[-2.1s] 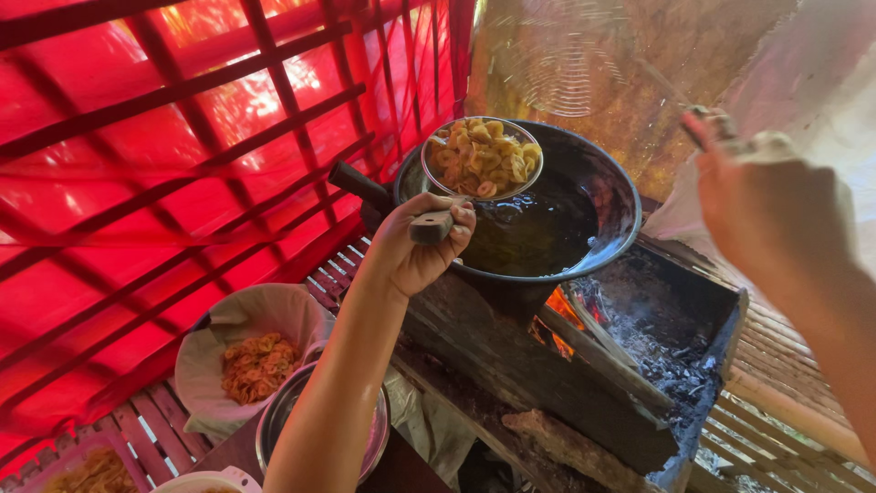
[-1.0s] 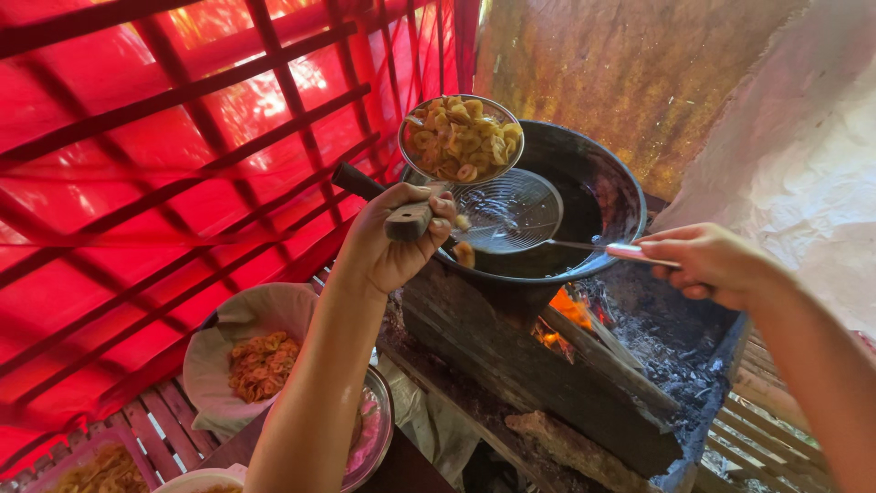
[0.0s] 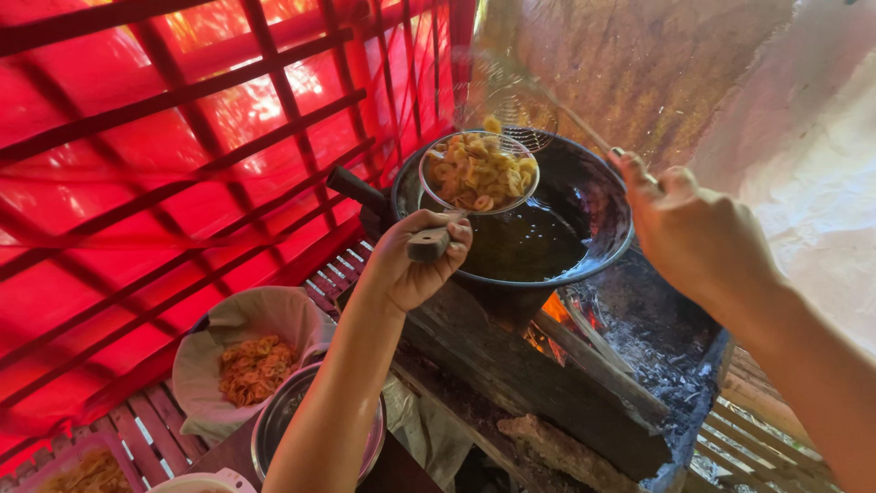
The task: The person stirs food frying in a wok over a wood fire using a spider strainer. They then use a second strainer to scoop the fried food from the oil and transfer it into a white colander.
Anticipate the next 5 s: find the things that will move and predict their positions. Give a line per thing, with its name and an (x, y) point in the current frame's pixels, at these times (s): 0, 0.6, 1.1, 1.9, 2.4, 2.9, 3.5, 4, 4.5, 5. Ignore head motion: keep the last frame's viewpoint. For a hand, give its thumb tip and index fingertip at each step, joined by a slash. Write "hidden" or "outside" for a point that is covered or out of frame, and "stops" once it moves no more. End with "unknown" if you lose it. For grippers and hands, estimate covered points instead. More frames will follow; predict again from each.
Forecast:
mesh strainer with wooden handle: (472, 185) (462, 167) (452, 164) (431, 160) (468, 188) (479, 191) (480, 190) (465, 181) (467, 192) (461, 192)
wire spider strainer: (504, 99) (568, 176) (491, 237) (572, 176) (525, 79) (496, 96) (499, 122) (593, 119) (513, 152) (524, 149)
batch of golden fried banana chips: (479, 173) (471, 153) (460, 149) (438, 145) (475, 174) (487, 176) (487, 175) (468, 164) (471, 176) (463, 174)
left hand: (442, 216)/(456, 214) (432, 204)/(446, 200) (424, 200)/(435, 199) (403, 197)/(421, 191) (439, 219)/(449, 219) (452, 224)/(467, 218) (452, 225)/(469, 223) (450, 236)/(466, 239) (449, 252)/(465, 256) (450, 256)/(463, 255)
right hand: (647, 199)/(632, 147) (643, 230)/(643, 223) (616, 279)/(602, 282) (732, 233)/(718, 229) (639, 187)/(643, 154) (662, 232)/(635, 178) (656, 252)/(643, 206) (666, 304)/(696, 262) (572, 335)/(598, 292) (579, 352)/(608, 307)

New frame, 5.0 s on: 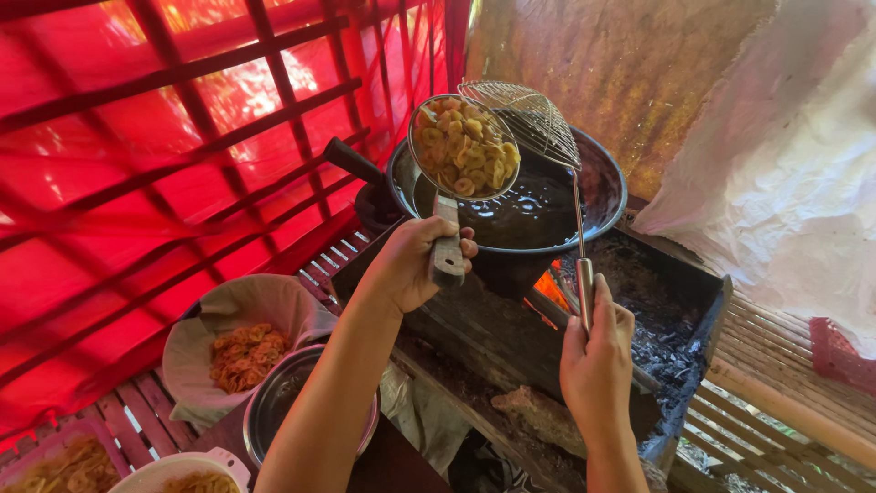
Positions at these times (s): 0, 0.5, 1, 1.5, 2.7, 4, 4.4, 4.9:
mesh strainer with wooden handle: (461, 166) (460, 165) (473, 181) (503, 154) (229, 383) (315, 418) (310, 422) (323, 420)
wire spider strainer: (523, 123) (532, 112) (642, 122) (508, 165) (297, 326) (320, 372) (320, 384) (175, 470)
batch of golden fried banana chips: (464, 148) (463, 147) (481, 164) (513, 134) (226, 352) (305, 405) (302, 408) (317, 406)
left hand: (451, 228)/(463, 228) (451, 229)/(465, 231) (439, 231)/(461, 229) (470, 210)/(494, 213) outside outside outside outside
right hand: (575, 320)/(603, 276) (575, 305)/(594, 272) (582, 288)/(586, 274) (569, 272)/(547, 261) (408, 467)/(394, 453) (403, 478)/(399, 447) (411, 469)/(398, 468) outside/(324, 480)

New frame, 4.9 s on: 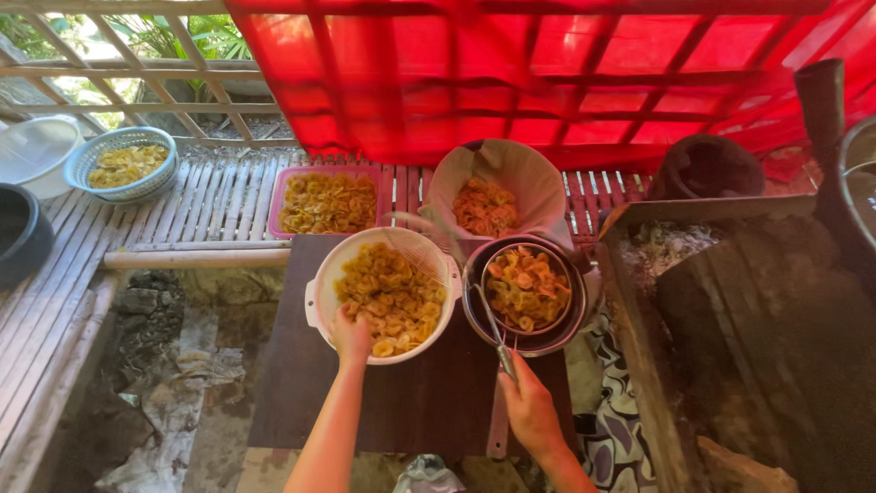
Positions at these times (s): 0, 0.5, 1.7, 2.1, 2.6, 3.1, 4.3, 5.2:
wire spider strainer: (435, 246) (394, 263) (400, 258) (406, 261) (405, 262) (402, 270) (392, 288) (388, 290)
left hand: (362, 315)/(346, 301) (361, 295)/(334, 296) (364, 297)/(340, 305) (361, 291)/(353, 304) (365, 286)/(362, 298) (373, 282)/(364, 285) (390, 283)/(373, 271) (401, 292)/(383, 274)
right hand: (506, 372)/(511, 345) (465, 362)/(464, 325) (468, 349)/(460, 308) (464, 341)/(466, 315) (459, 339)/(461, 318) (456, 346)/(456, 328) (440, 357)/(448, 360) (443, 362)/(446, 369)

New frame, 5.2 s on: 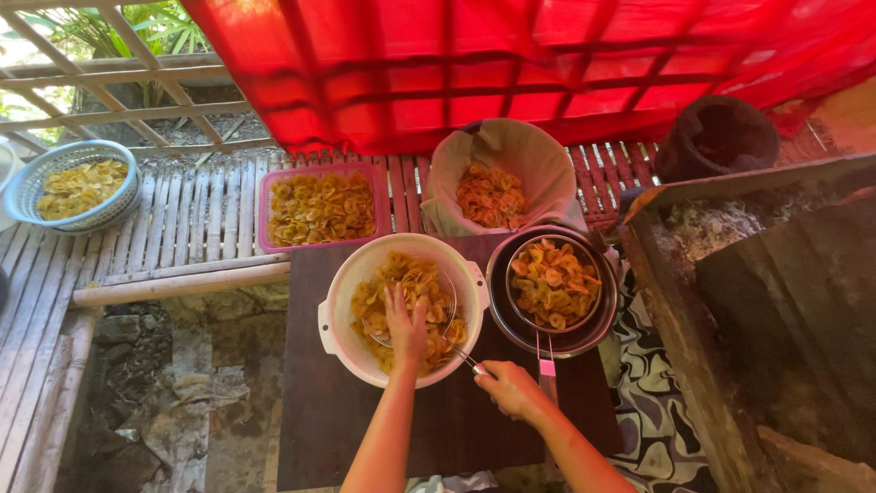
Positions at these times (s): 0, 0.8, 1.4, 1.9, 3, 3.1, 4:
wire spider strainer: (408, 304) (404, 299) (411, 289) (440, 279) outside outside outside
heap of yellow banana slices: (408, 304) (402, 293) (408, 276) (435, 264) outside outside outside
left hand: (419, 302)/(398, 283) (344, 319)/(337, 307) (355, 283)/(350, 265) (389, 258)/(371, 231) outside outside outside
right hand: (478, 377)/(481, 384) (484, 386)/(480, 390) (498, 386)/(494, 395) (534, 391)/(524, 390) outside outside outside

